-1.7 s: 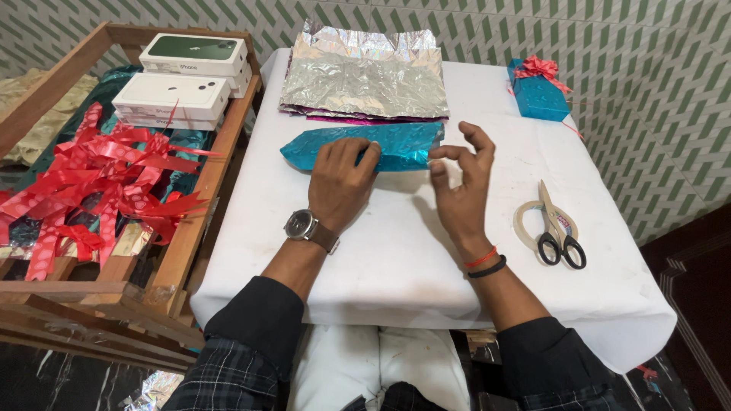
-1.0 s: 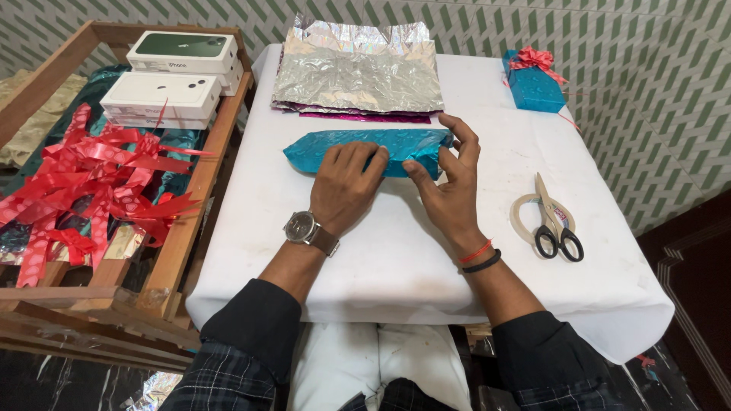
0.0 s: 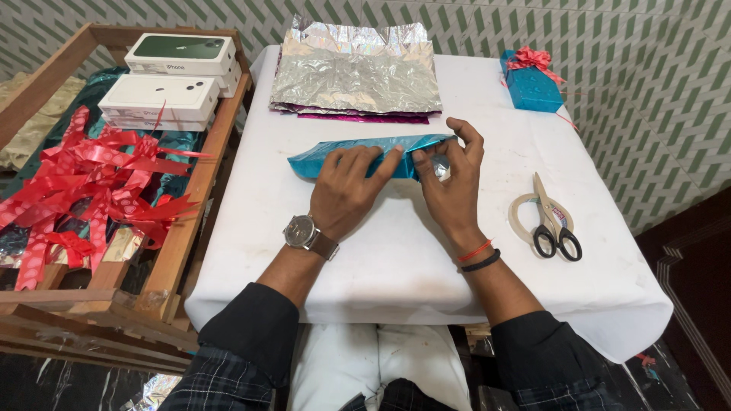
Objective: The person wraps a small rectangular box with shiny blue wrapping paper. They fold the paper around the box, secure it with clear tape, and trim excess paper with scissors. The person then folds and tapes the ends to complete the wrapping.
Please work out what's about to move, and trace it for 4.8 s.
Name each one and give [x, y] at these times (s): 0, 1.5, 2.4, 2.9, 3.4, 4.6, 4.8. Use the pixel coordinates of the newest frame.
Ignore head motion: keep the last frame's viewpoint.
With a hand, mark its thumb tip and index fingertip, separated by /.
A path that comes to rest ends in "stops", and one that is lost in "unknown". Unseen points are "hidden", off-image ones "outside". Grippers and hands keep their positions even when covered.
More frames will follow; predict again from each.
box in shiny blue wrapping paper: [370, 158] [421, 171] [412, 179] [408, 179] stops
left hand: [382, 169]/[395, 147] [398, 183]/[397, 160] [396, 184]/[397, 154] [391, 184]/[400, 158] [399, 180]/[408, 162] [378, 156]/[369, 132] [385, 186]/[382, 153]
right hand: [415, 153]/[427, 156] [434, 177]/[437, 144] [445, 185]/[464, 157] [446, 185]/[451, 158] [445, 181]/[439, 160] [445, 174]/[436, 155] [445, 175]/[436, 156]

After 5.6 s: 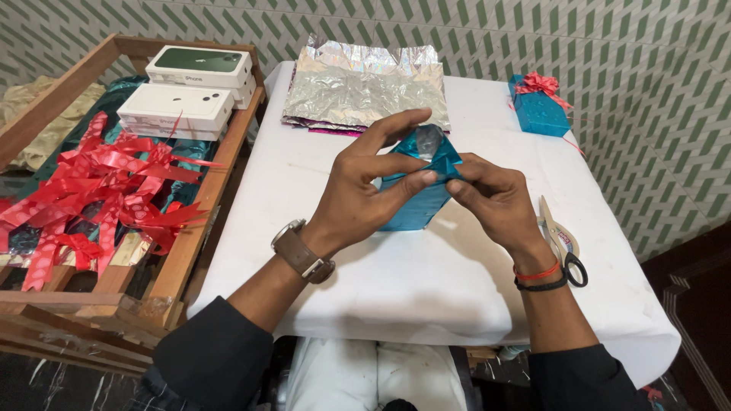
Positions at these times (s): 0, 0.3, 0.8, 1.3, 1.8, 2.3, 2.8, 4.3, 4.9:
left hand: [429, 183]/[431, 170] [400, 194]/[393, 167] [394, 189]/[398, 170] [394, 188]/[397, 169] [404, 198]/[410, 177] [401, 178]/[406, 166] [411, 175]/[410, 169] [408, 167]/[411, 160] [417, 178]/[418, 169]
right hand: [451, 188]/[443, 177] [450, 186]/[442, 175] [485, 158]/[476, 133] [457, 197]/[454, 172] [461, 190]/[453, 176] [459, 181]/[449, 166] [448, 176]/[439, 162] [446, 167]/[438, 165] [455, 173]/[443, 169]

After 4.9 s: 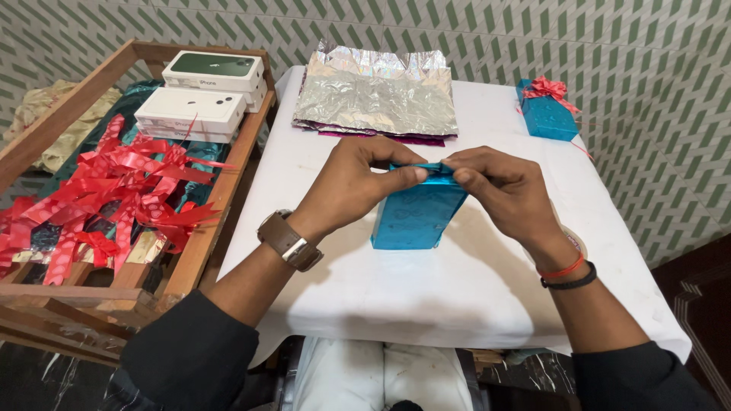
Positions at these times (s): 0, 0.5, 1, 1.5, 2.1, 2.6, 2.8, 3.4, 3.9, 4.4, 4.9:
box in shiny blue wrapping paper: [417, 207] [418, 206] [425, 206] [417, 190] [417, 206] [417, 199] [425, 166] [431, 162] [438, 163] [430, 160] [432, 163]
left hand: [421, 177]/[423, 169] [425, 188]/[427, 176] [426, 190]/[441, 179] [407, 151]/[421, 137] [372, 164]/[370, 167] [383, 175]/[377, 185] [387, 183]/[380, 194] [394, 202]/[386, 203] [402, 214]/[393, 214] [386, 189]/[375, 193] [404, 183]/[394, 160]
right hand: [460, 173]/[447, 169] [463, 173]/[449, 167] [469, 174]/[449, 167] [496, 185]/[434, 185] [471, 178]/[431, 174] [410, 235]/[416, 189] [422, 205]/[417, 188] [418, 205]/[427, 177] [416, 206]/[431, 173] [422, 208]/[434, 183] [434, 201]/[438, 180]

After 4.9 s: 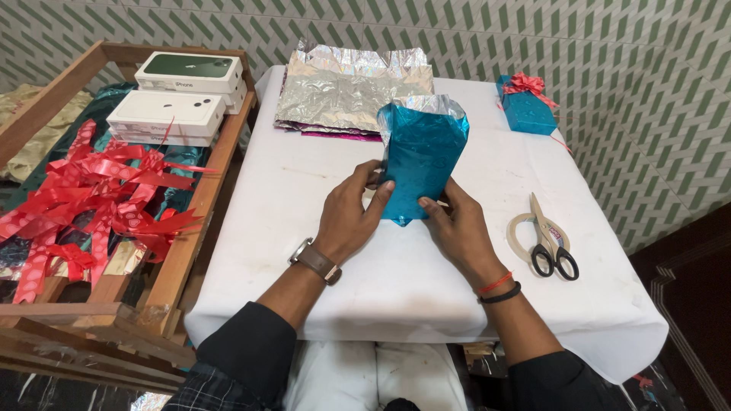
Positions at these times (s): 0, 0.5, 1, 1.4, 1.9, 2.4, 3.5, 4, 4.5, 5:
left hand: [391, 184]/[380, 162] [407, 173]/[385, 126] [403, 171]/[381, 127] [404, 173]/[383, 130] [408, 174]/[381, 129] [412, 178]/[364, 125] [412, 179]/[369, 124] [414, 176]/[402, 138] [409, 169]/[403, 134] [407, 170]/[403, 132]
right hand: [421, 201]/[425, 180] [425, 201]/[424, 177] [477, 153]/[477, 124] [465, 134]/[454, 119] [432, 138]/[441, 109] [398, 141]/[413, 132] [394, 143]/[411, 132] [410, 130]/[436, 137] [445, 144]/[454, 130] [458, 159]/[466, 136]

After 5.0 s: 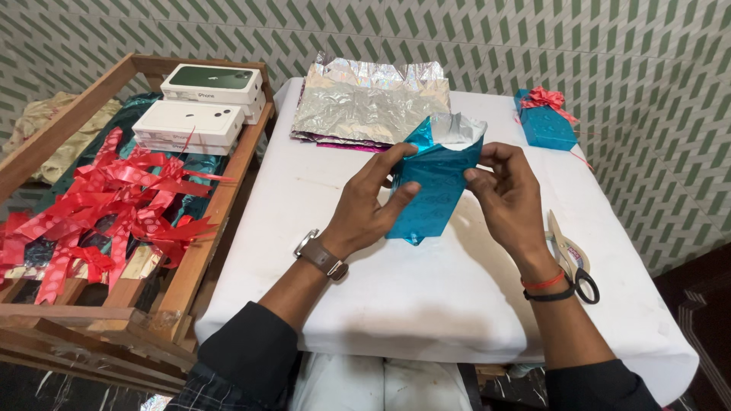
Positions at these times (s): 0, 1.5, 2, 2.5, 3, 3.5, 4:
left hand: [416, 185]/[413, 147] [424, 193]/[427, 163] [423, 188]/[431, 165] stops
right hand: [468, 173]/[477, 151] [467, 189]/[461, 169] [470, 186]/[459, 172] [474, 180]/[460, 166] [477, 188]/[478, 169] [476, 185]/[471, 172] [472, 170]/[464, 146]

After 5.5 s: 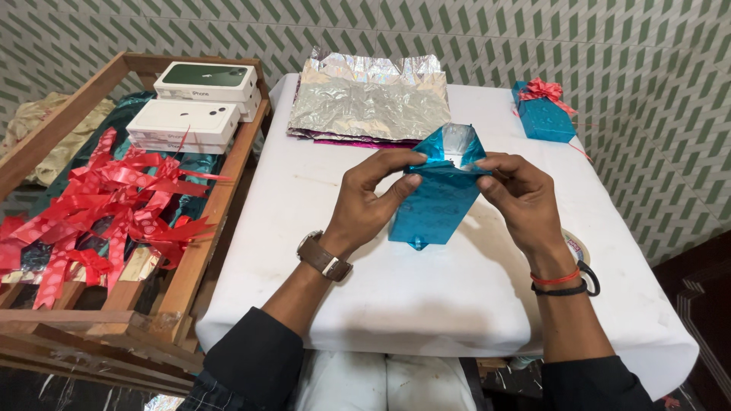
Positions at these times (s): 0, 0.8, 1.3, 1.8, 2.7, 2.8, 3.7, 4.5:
left hand: [419, 182]/[423, 158] [418, 172]/[423, 164] [419, 161]/[414, 138] [425, 160]/[429, 164] [423, 154]/[429, 151] [423, 154]/[430, 150] [425, 155]/[430, 150] [427, 159]/[430, 153]
right hand: [480, 183]/[480, 167] [480, 177]/[478, 167] [480, 163]/[481, 141] [471, 159]/[464, 162] [472, 154]/[461, 154] [472, 153]/[461, 152] [467, 155]/[458, 156] [474, 162]/[466, 163]

